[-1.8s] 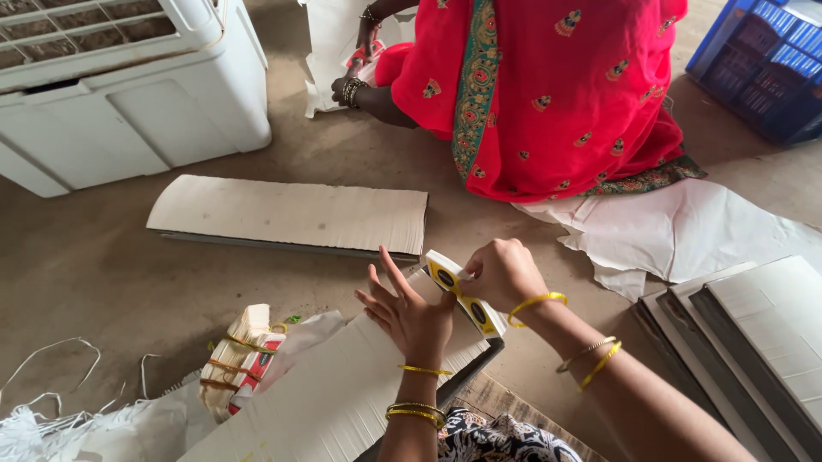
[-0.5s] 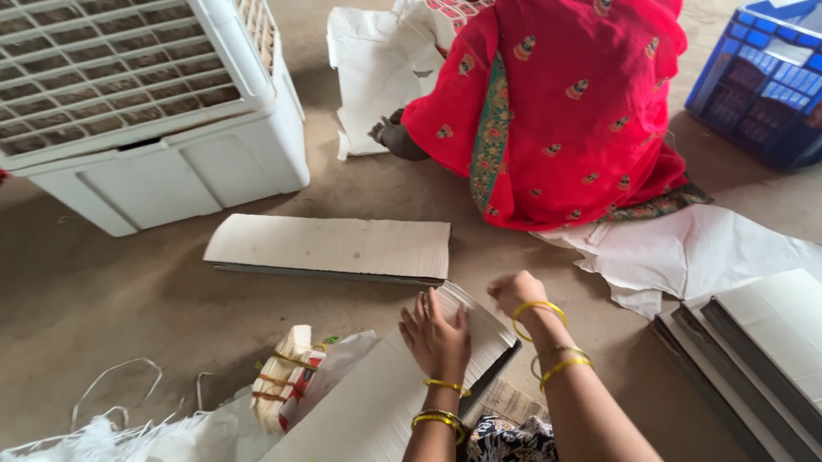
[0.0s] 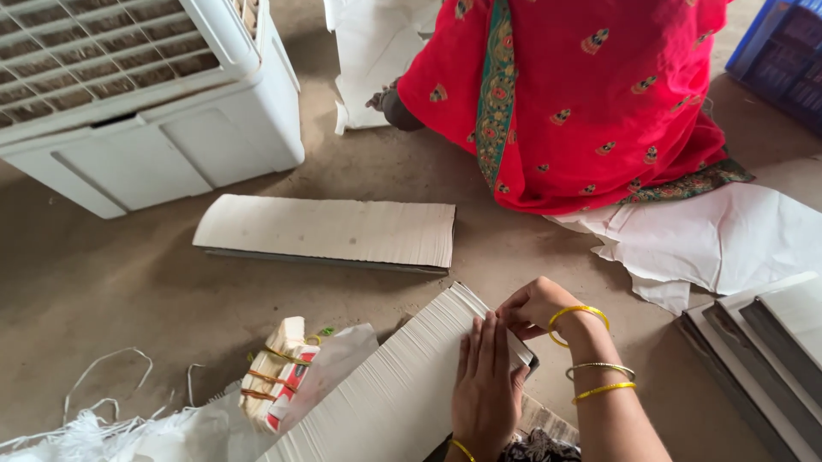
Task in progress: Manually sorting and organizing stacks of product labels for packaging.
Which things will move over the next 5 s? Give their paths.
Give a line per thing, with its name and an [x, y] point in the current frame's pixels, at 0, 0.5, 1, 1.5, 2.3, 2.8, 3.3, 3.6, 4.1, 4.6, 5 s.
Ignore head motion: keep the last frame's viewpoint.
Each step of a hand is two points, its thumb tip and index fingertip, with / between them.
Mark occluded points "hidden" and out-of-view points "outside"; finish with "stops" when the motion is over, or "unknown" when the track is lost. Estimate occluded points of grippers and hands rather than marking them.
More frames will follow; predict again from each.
small stack of yellow labels: [496, 321] [496, 330] [507, 338] [499, 332] stops
left hand: [529, 371]/[496, 319] [530, 368]/[488, 308] [520, 382]/[511, 342] [538, 381]/[527, 358] [514, 380]/[510, 353] [489, 352]/[478, 323] [490, 354]/[473, 320] [487, 347]/[457, 304] [528, 383]/[501, 324] [514, 376]/[496, 332] [488, 321]/[438, 266]
right hand: [508, 318]/[502, 317] [502, 330]/[504, 331] [506, 321]/[502, 319] [513, 334]/[511, 332] [512, 335]/[510, 337] [508, 318]/[503, 321] [503, 321]/[501, 324] [502, 324]/[499, 325] stops

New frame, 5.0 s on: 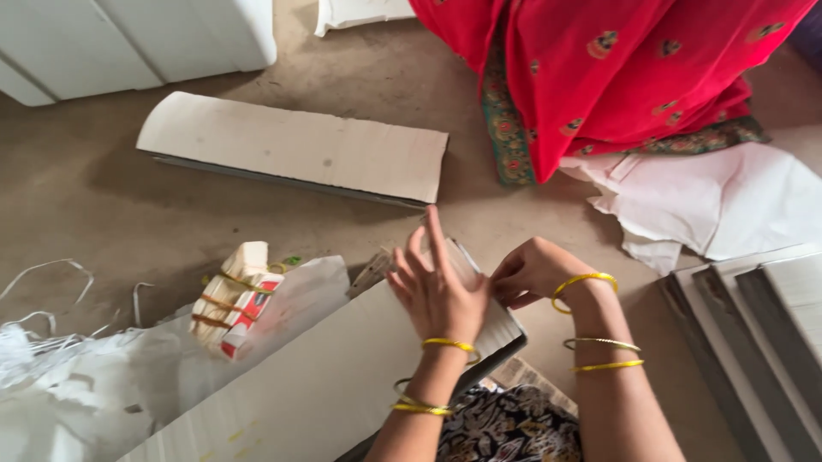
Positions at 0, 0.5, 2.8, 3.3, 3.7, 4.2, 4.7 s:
small stack of yellow labels: [491, 289] [486, 306] hidden hidden hidden hidden hidden
left hand: [484, 279]/[431, 211] [483, 298]/[421, 225] outside outside outside outside outside
right hand: [497, 286]/[495, 286] [489, 302]/[490, 300] unknown

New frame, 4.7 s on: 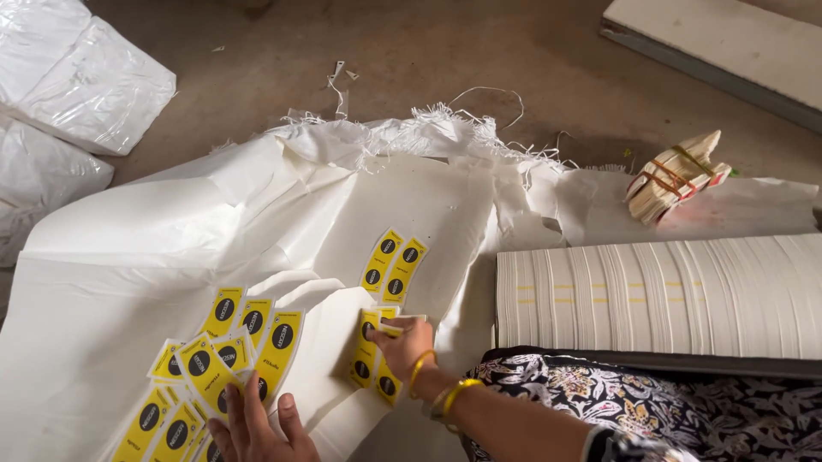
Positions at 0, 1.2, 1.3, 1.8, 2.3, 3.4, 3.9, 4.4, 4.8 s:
small stack of yellow labels: [392, 357] [740, 406] [769, 422] outside [772, 383] outside outside outside outside
small stack of yellow labels: [367, 348] [664, 382] [664, 386] [774, 386] [614, 400] hidden hidden hidden hidden
right hand: [368, 334]/[383, 324] [690, 360]/[679, 333] [801, 357]/[758, 335] outside [792, 386]/[764, 394] outside outside outside outside

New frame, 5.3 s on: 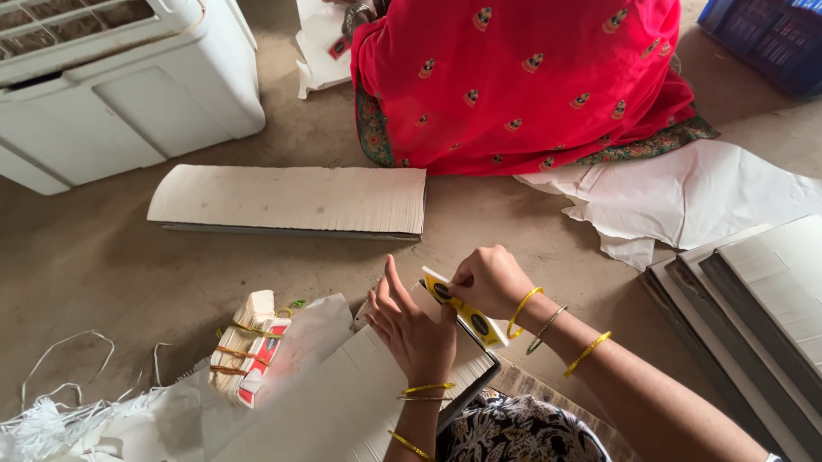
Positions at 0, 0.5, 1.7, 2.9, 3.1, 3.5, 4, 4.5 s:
long metal tray filled with labels: [353, 395] [353, 395] [353, 395] [353, 395] [353, 395] [353, 395] [333, 440] outside
wooden block: [527, 389] [527, 389] [527, 389] [527, 389] [527, 389] [527, 389] [508, 377] [512, 345]
small stack of yellow labels: [464, 308] [458, 307] [468, 323] [456, 318] [465, 334] hidden hidden hidden
left hand: [457, 299]/[387, 261] [448, 297]/[390, 261] [409, 317]/[369, 284] [401, 308]/[376, 279] [438, 308]/[420, 282] [509, 367]/[489, 352] [501, 368]/[478, 350] [494, 367]/[477, 342]
right hand: [455, 289]/[456, 284] [450, 288]/[454, 284] [456, 308]/[463, 301] [472, 328]/[477, 327] [485, 343]/[482, 332] [520, 379]/[507, 334] [494, 406]/[490, 331] [479, 325]/[475, 279]

